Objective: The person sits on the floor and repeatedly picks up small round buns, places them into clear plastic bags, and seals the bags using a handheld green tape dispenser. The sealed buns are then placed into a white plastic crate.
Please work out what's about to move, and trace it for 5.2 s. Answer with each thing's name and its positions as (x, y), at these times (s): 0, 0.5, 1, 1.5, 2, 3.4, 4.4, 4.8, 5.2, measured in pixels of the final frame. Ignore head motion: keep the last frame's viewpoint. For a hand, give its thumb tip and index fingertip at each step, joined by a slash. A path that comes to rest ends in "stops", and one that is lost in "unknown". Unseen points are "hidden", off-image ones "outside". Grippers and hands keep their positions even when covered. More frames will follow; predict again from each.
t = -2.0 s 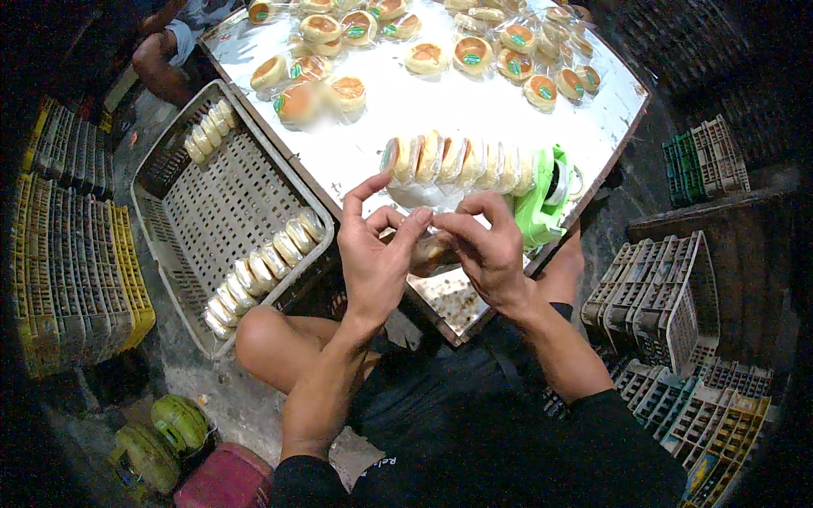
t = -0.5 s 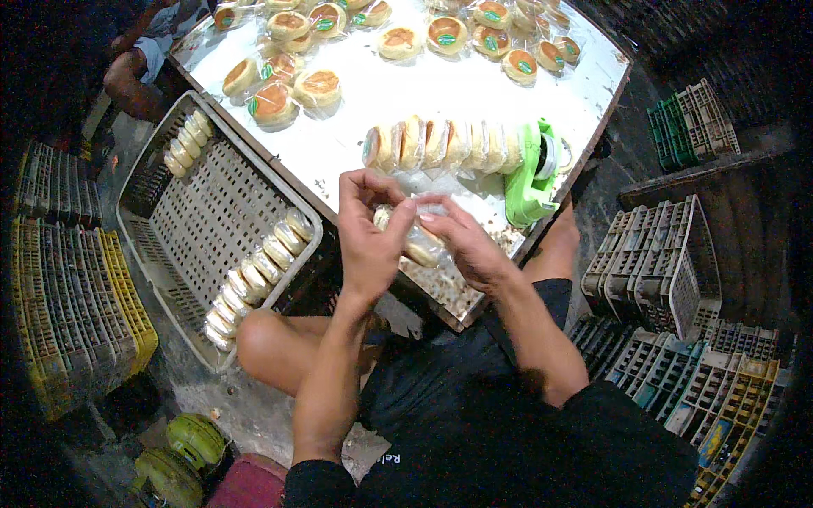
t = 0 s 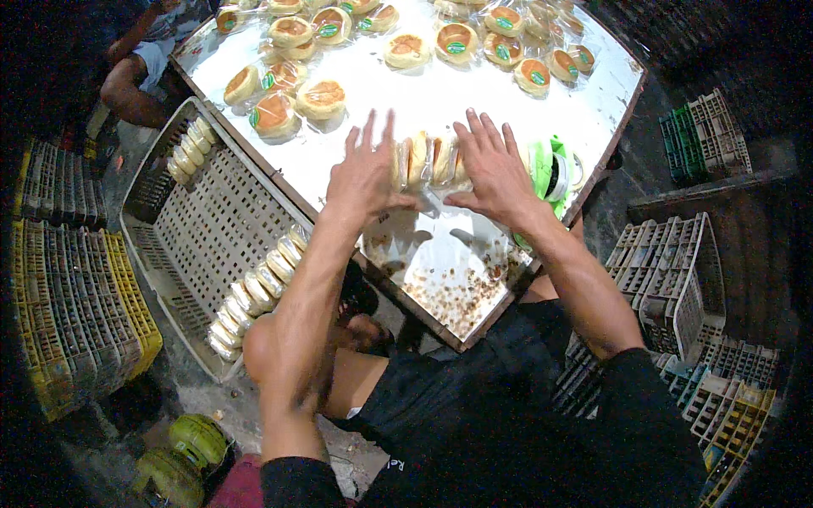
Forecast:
bagged round bun: (365, 165) (238, 180) (227, 246) (229, 257) stops
bunch of bagged buns: (419, 161) (285, 161) (255, 225) stops
bagged round bun: (323, 99) (323, 99) (323, 99) (357, 115) (401, 210) (445, 279) (418, 257) (430, 245) (421, 244)
left hand: (400, 187)/(381, 123) (288, 196)/(263, 137) (261, 250)/(234, 214) (361, 122)/(338, 96) (360, 155)/(370, 157) (438, 248)/(419, 211) (399, 220)/(376, 217) (410, 209)/(392, 209) (418, 221)/(398, 217)
right hand: (449, 187)/(455, 127) (324, 152)/(300, 122) (267, 231)/(239, 209) (453, 248)/(456, 221) (427, 197)/(452, 162) (451, 255)/(451, 230) (552, 219)/(556, 215) (547, 231)/(542, 234) (433, 237)/(435, 220)

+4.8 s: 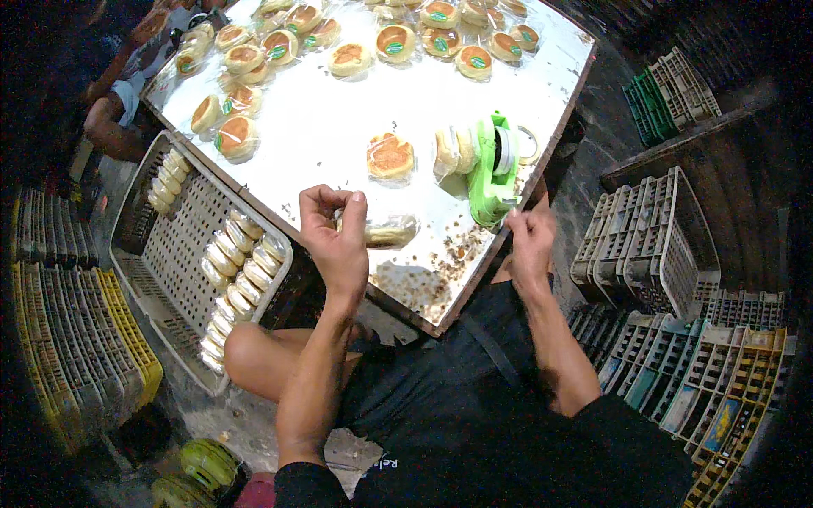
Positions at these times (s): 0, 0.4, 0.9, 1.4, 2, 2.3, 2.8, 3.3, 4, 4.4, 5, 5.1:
bagged round bun: (382, 229) (375, 230) (286, 169) (399, 146) stops
bagged round bun: (390, 156) (390, 156) (406, 146) (426, 145) stops
bagged round bun: (349, 60) (349, 60) (349, 60) (349, 60) (362, 205) (390, 238) (392, 255) (373, 271) (382, 224) (392, 226) (401, 230) (394, 239)
left hand: (355, 195)/(339, 197) (363, 206)/(345, 204) (308, 167)/(285, 156) (375, 130)/(370, 129) (295, 169)/(311, 169) (317, 184)/(332, 193) (344, 204)/(354, 202) (339, 213)/(315, 189) (361, 200)/(352, 207) (369, 194)/(346, 196) (379, 203)/(354, 188) (384, 208)/(362, 187)
right hand: (505, 205)/(502, 209) (380, 219)/(383, 204) (367, 156)/(369, 147) (382, 66)/(373, 51) (375, 169)/(379, 150) (441, 161)/(432, 163) (391, 240)/(407, 205) (367, 230)/(360, 208) (385, 198)/(390, 189) (504, 187)/(511, 188) (404, 221)/(401, 211) (401, 221)/(395, 205)

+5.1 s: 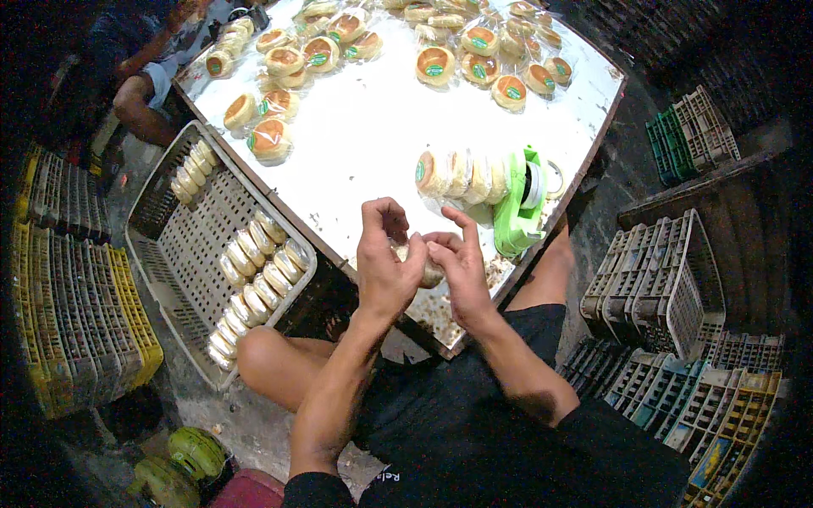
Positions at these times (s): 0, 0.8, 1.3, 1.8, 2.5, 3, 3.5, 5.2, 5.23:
bagged round bun: (419, 264) (413, 169) stops
bagged round bun: (509, 91) (511, 97) (401, 221) (420, 278) (391, 291) (397, 277) (405, 263) (535, 267) (534, 266)
left hand: (414, 234)/(395, 211) (410, 175)/(384, 157) (348, 179)/(357, 183) (418, 245)/(391, 223) (380, 238)/(348, 200) (389, 236)/(358, 203) (389, 230)/(375, 238) (525, 237)/(511, 237) (523, 238)/(510, 238)
right hand: (429, 248)/(424, 231) (513, 96)/(529, 102) (415, 200)/(418, 180) (491, 209)/(484, 200) (400, 251)/(398, 235) (409, 249)/(408, 230) (433, 233)/(445, 219) (522, 289)/(532, 290) (521, 287)/(533, 287)

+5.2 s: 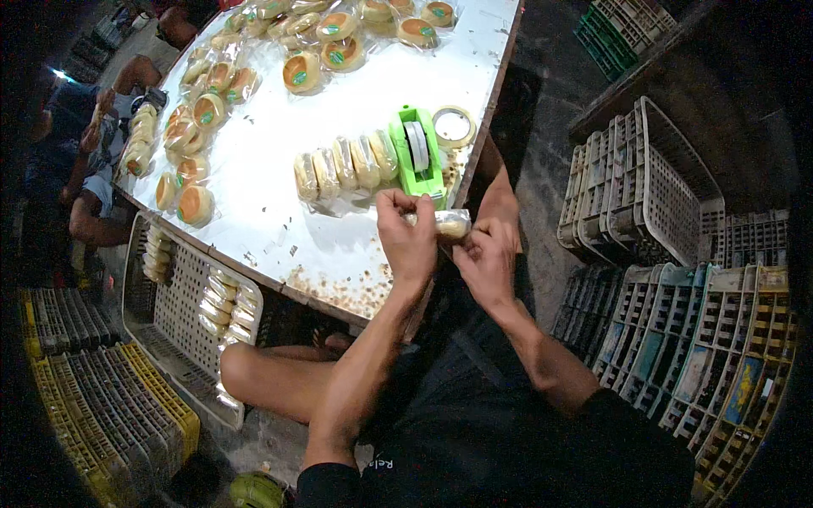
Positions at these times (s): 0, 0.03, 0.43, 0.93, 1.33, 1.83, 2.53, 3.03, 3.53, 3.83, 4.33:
bagged round bun: (445, 225) (443, 224) (452, 278) (456, 272) (329, 230) (253, 192) (288, 189) stops
bagged round bun: (301, 72) (301, 72) (301, 72) (301, 72) (301, 72) (301, 72) (228, 149) (280, 247) (276, 289) (290, 303) (257, 257)
left hand: (423, 198)/(410, 204) (422, 199)/(409, 205) (436, 256)/(421, 256) (439, 243)/(425, 244) (310, 223)/(318, 208) (253, 182)/(229, 177) (209, 197)/(221, 199) (242, 220)/(256, 222) (252, 245)/(266, 239) (272, 266)/(263, 253) (267, 249)/(262, 267)
right hand: (452, 250)/(465, 246) (451, 247)/(466, 242) (438, 215)/(449, 216) (444, 231)/(457, 229) (359, 216)/(370, 195) (351, 136)/(355, 121) (233, 153)/(238, 116) (313, 168)/(311, 168) (280, 275)/(271, 220) (300, 262)/(283, 239) (276, 236)/(285, 228)

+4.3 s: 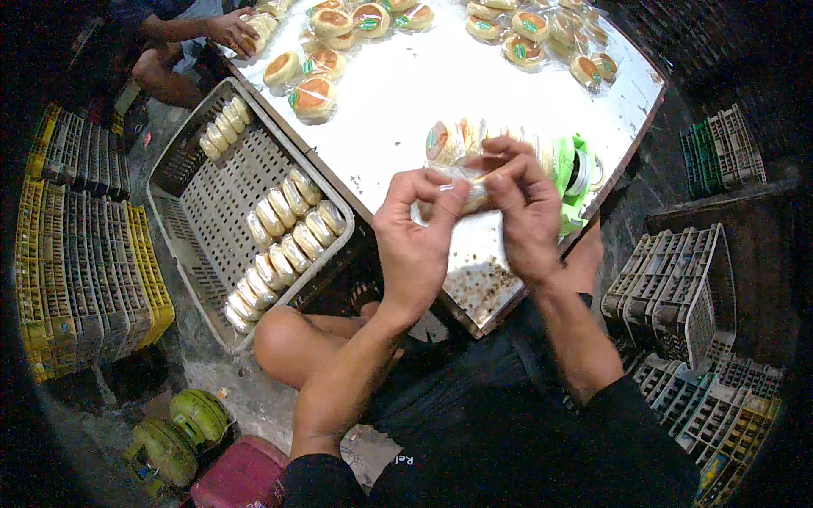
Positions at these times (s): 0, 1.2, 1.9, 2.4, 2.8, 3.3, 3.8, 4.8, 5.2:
bagged round bun: (457, 193) (468, 233) hidden hidden (426, 134) stops
bagged round bun: (313, 98) (313, 98) (313, 98) (403, 144) (485, 223) (476, 223) (470, 220) (481, 250) (464, 255)
left hand: (462, 190)/(443, 205) (470, 205)/(456, 202) (378, 131)/(342, 125) (392, 137)/(396, 142) (476, 173)/(471, 177) (412, 182)/(420, 170) (451, 216)/(445, 198) (462, 191)/(469, 194) (459, 199)/(450, 173)
right hand: (479, 183)/(490, 181) (479, 216)/(482, 196) (366, 98)/(361, 103) (405, 191)/(432, 139) (538, 165)/(526, 164) (535, 188)/(515, 201) (512, 206)/(513, 201) (530, 211)/(534, 180) (473, 218)/(479, 195)

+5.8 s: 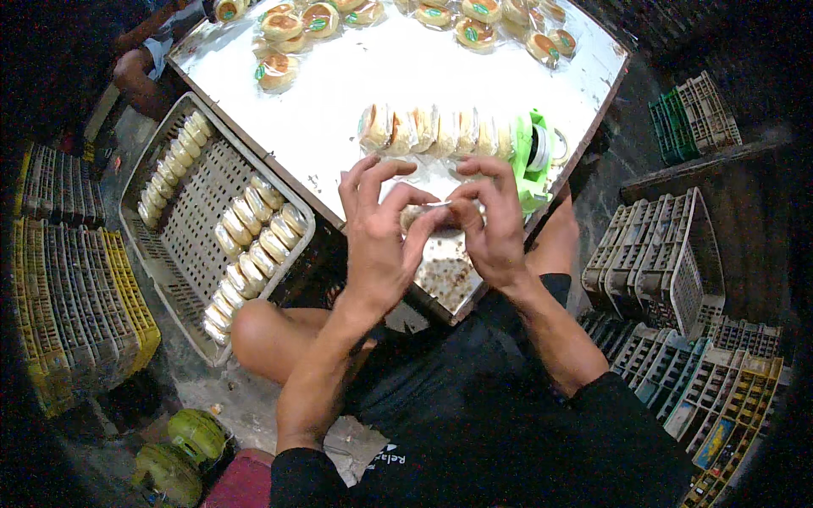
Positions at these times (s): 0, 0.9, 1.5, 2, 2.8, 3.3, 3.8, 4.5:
bagged round bun: (447, 132) (447, 132) (447, 132) (447, 131) (202, 234) (227, 238) stops
bagged round bun: (426, 130) (426, 130) (426, 130) (427, 131) (192, 246) (205, 248) (218, 251) (218, 251)
bagged round bun: (401, 131) (401, 131) (401, 131) (407, 130) (182, 255) (218, 282) (209, 265) (209, 265)
bagged round bun: (373, 128) (373, 128) (373, 128) (387, 127) (172, 265) (206, 291) (200, 280) (200, 280)
bagged round bun: (429, 218) (433, 215) (389, 177) (366, 120) (158, 274) (195, 302) (192, 296) (192, 296)
bagged round bun: (276, 71) (276, 71) (276, 71) (276, 71) (276, 71) (276, 71) (271, 71) (450, 182)
left hand: (434, 208)/(423, 202) (407, 171)/(393, 174) (368, 154)/(360, 142) (398, 155)/(393, 80) (179, 262)/(165, 255) (210, 290)/(203, 266) (292, 80)/(249, 62) (430, 128)/(420, 115)
right hand: (449, 202)/(461, 196) (510, 212)/(500, 216) (421, 180)/(425, 159) (447, 160)/(439, 91) (204, 263)/(168, 238) (218, 275)/(201, 264) (356, 190)/(357, 153) (489, 131)/(472, 131)

